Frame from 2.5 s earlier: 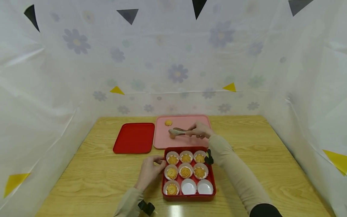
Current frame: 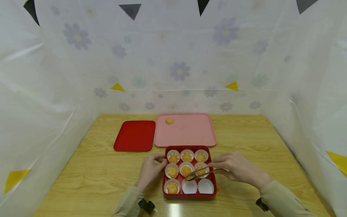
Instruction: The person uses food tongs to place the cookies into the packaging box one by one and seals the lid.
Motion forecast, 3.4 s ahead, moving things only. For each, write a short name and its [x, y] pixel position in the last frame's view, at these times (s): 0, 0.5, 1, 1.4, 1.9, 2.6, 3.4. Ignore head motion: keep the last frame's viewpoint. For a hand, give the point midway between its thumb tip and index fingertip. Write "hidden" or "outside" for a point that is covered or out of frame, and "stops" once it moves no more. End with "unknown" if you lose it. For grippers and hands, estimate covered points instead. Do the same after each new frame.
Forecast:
metal food tongs: [205, 172] [204, 175] [206, 177] [207, 175] [208, 175] [201, 138] [182, 121]
round swirl butter cookie: [190, 177] [189, 182] [189, 184] stops
right hand: [212, 170] [211, 173] [211, 176] [212, 175] [210, 176] [205, 139] [184, 124]

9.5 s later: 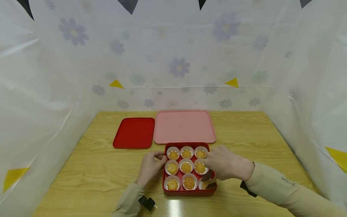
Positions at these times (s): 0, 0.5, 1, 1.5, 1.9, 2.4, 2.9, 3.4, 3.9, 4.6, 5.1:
metal food tongs: [213, 176] [212, 176] [214, 170] [214, 168] [215, 168] [216, 170] [217, 172] [212, 156] [229, 133] [229, 138] [230, 139]
round swirl butter cookie: [208, 184] [207, 184] [207, 180] [204, 178] [204, 179] [204, 182] [206, 184] stops
right hand: [211, 168] [215, 170] [219, 166] [219, 168] [220, 168] [221, 169] [221, 171] [217, 155] [232, 133] [232, 142] [231, 147]

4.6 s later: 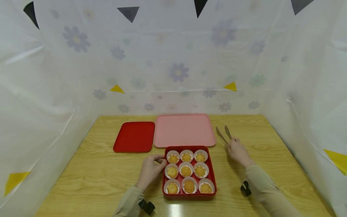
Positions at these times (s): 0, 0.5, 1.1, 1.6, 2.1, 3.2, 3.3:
red square box lid: [134, 137] [134, 137] [134, 137] [134, 137] [135, 137] [136, 130] [142, 129]
left hand: [167, 160] [167, 160] [166, 158] [126, 136] [118, 140] [117, 133] [120, 132]
right hand: [231, 145] [231, 150] [230, 150] [224, 141] [218, 143] [215, 142] [215, 142]

